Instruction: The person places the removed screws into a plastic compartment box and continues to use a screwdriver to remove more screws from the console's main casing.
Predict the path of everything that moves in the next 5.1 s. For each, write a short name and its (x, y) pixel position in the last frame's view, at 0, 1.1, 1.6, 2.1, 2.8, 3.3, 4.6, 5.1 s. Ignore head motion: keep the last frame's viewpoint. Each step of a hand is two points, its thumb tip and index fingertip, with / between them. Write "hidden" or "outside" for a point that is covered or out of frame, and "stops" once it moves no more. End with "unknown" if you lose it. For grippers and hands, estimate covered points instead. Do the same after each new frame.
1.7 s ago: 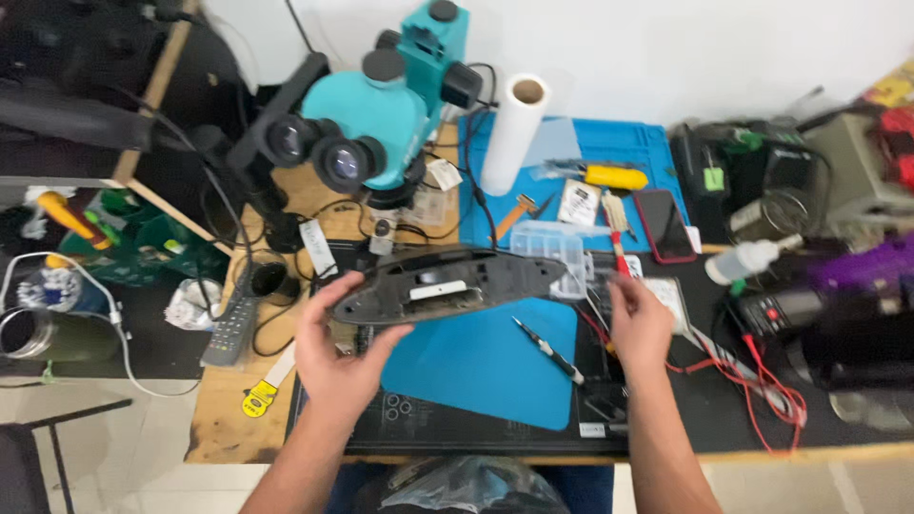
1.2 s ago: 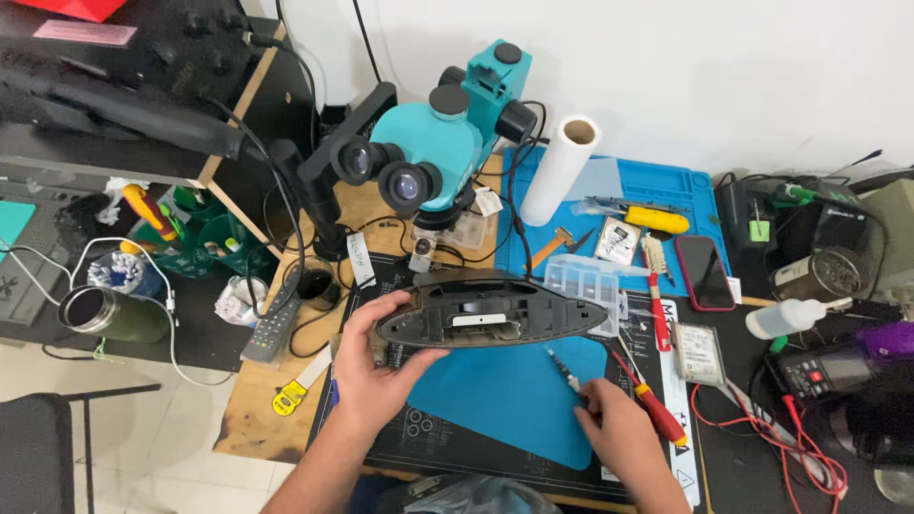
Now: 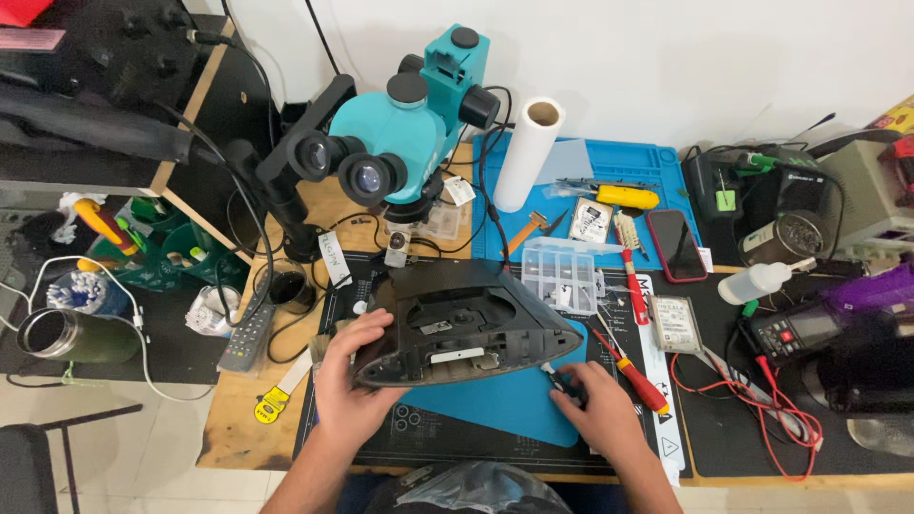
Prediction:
black game console: (464, 326) (455, 353) (468, 366) (458, 356) (461, 362) (460, 362) (470, 349) (466, 348)
long black plastic cover strip: hidden (531, 338) (543, 358) (529, 353) (544, 350) (546, 336) (560, 335) (555, 333)
left hand: (411, 374)/(381, 334) (416, 409)/(378, 328) (382, 444)/(380, 347) (390, 383)/(374, 332) (335, 405)/(373, 337) (323, 379)/(355, 333) (536, 411)/(560, 372) (539, 412)/(556, 370)
right hand: (555, 394)/(558, 377) (560, 345)/(512, 333) (547, 394)/(527, 350) (535, 400)/(523, 343) (599, 388)/(545, 325) (590, 395)/(553, 332) (580, 383)/(586, 373) (579, 371)/(609, 393)

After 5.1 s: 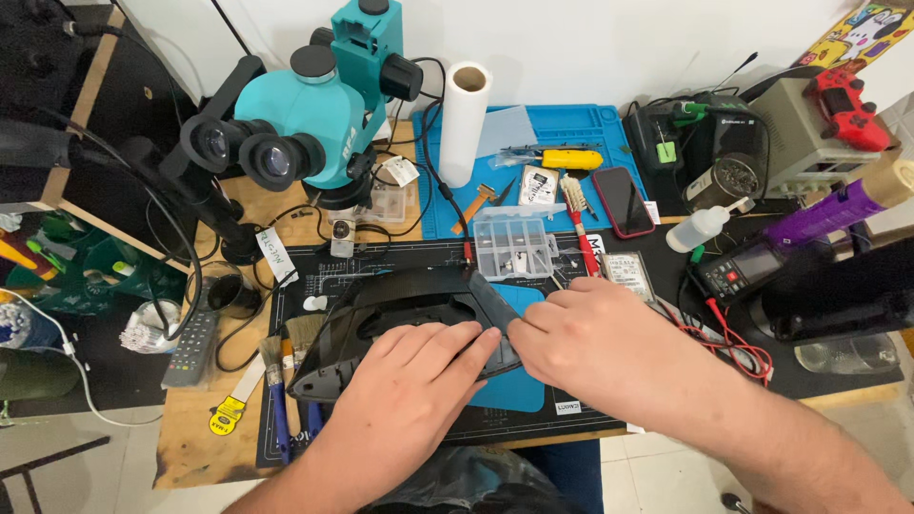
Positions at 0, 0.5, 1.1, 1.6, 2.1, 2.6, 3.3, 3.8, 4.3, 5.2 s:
metal pry tool: hidden hidden hidden (556, 284) (565, 279) (587, 357) (543, 339) (542, 338) (539, 338) (530, 335)
left hand: (483, 382)/(494, 337) (484, 377)/(494, 332) (468, 368)/(500, 328) (480, 373)/(497, 328) (481, 369)/(497, 325) (478, 370)/(498, 319) (483, 369)/(501, 318) (478, 365)/(499, 325) (452, 363)/(505, 319) (495, 348)/(502, 327)
right hand: (521, 336)/(550, 353) (534, 333)/(540, 348) (529, 325)/(525, 313) (561, 296)/(571, 298) (568, 292)/(579, 287) (633, 410)/(598, 358) (609, 410)/(557, 344) (611, 409)/(557, 343) (601, 408)/(553, 343) (592, 405)/(543, 340)

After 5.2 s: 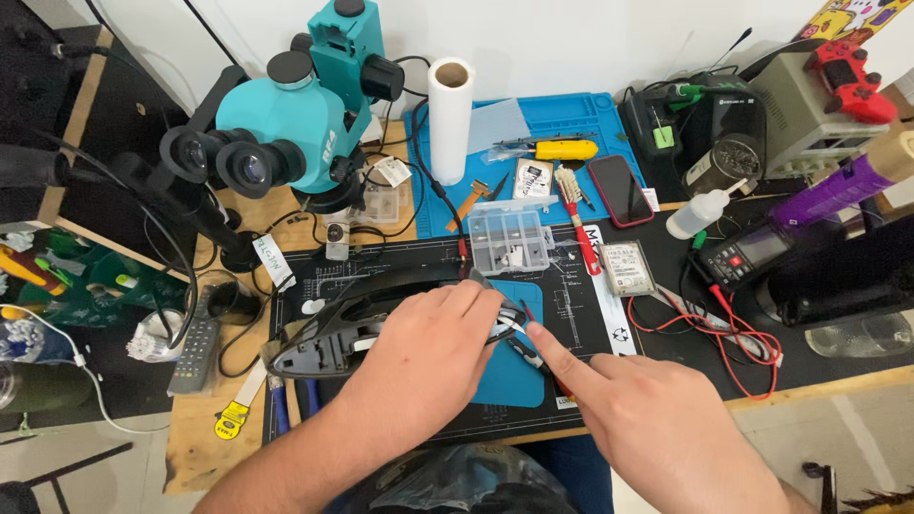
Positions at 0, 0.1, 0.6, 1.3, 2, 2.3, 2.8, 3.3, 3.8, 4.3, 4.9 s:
metal pry tool: (523, 330) (522, 331) (535, 347) (523, 315) (525, 317) (549, 312) (608, 386) (555, 394) (517, 418) (497, 405) (480, 411)
left hand: (485, 344)/(490, 323) (486, 349)/(491, 322) (488, 361)/(493, 327) (481, 346)/(485, 323) (491, 351)/(477, 327) (498, 350)/(469, 334) (497, 350)/(472, 332) (503, 348)/(493, 326) (482, 372)/(503, 346) (497, 353)/(495, 336) (467, 348)/(485, 332)
right hand: (587, 398)/(534, 334) (585, 400)/(534, 336) (580, 395)/(547, 340) (505, 344)/(495, 305) (503, 345)/(491, 306) (560, 327)/(528, 318) (561, 371)/(577, 369) (530, 392)/(532, 387) (501, 431)/(515, 375) (492, 335)/(484, 299) (474, 346)/(475, 288)

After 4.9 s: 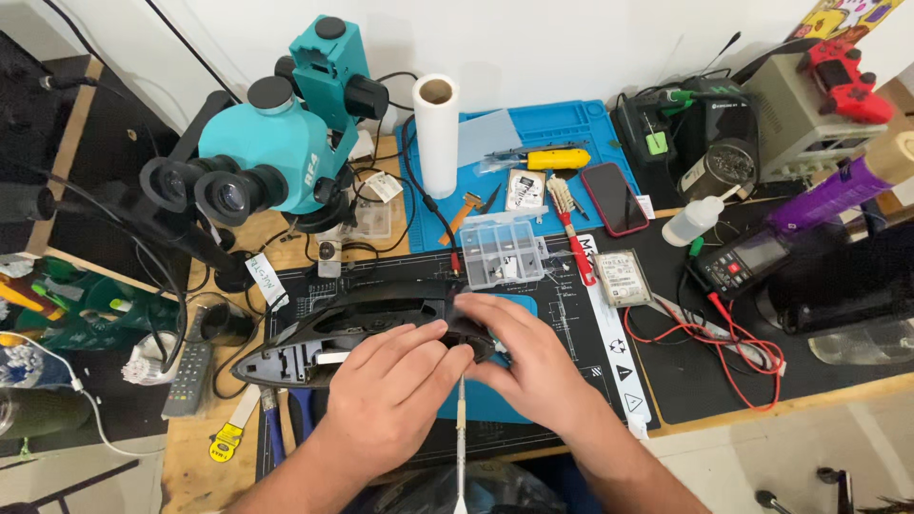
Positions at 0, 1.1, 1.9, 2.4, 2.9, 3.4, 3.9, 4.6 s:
metal pry tool: (461, 435) (449, 439) (441, 441) (445, 443) (448, 439) (445, 439) (434, 445) (435, 459)
long black plastic cover strip: (466, 317) (464, 325) (461, 333) (459, 317) (458, 316) (461, 315) (459, 325) (462, 337)
left hand: (447, 371)/(466, 353) (464, 377)/(459, 365) (462, 384)/(459, 368) (459, 380)/(458, 369) (464, 374)/(461, 361) (464, 376)/(459, 365) (456, 379)/(456, 365) (452, 397)/(445, 381)
right hand: (459, 365)/(460, 305) (500, 359)/(459, 308) (481, 318)/(442, 328) (466, 346)/(442, 331) (472, 337)/(444, 323) (490, 360)/(451, 320) (481, 370)/(437, 325) (491, 375)/(437, 337)

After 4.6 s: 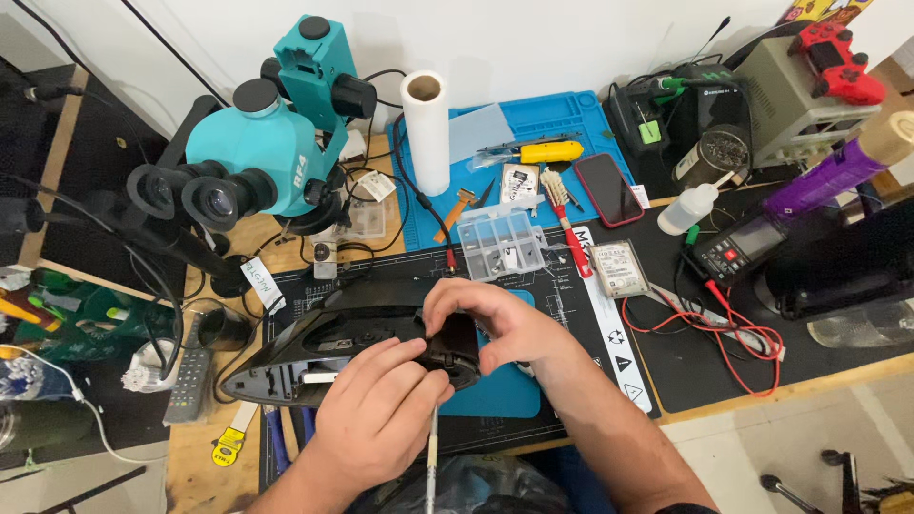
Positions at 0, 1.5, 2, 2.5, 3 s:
black game console: (357, 340) (364, 361) (359, 359) (350, 366) (358, 377)
metal pry tool: (433, 457) (470, 481) (470, 479) (490, 481) (466, 507)
long black plastic cover strip: (457, 334) (592, 288) (647, 323) (535, 297) (511, 284)
left hand: (448, 394)/(441, 379) (462, 417)/(451, 406) (462, 413)/(451, 401) (464, 401)/(449, 396) (458, 426)/(453, 408)
right hand: (487, 371)/(433, 335) (716, 286)/(654, 268) (768, 332)/(735, 314) (599, 405)/(611, 351) (566, 385)/(581, 328)

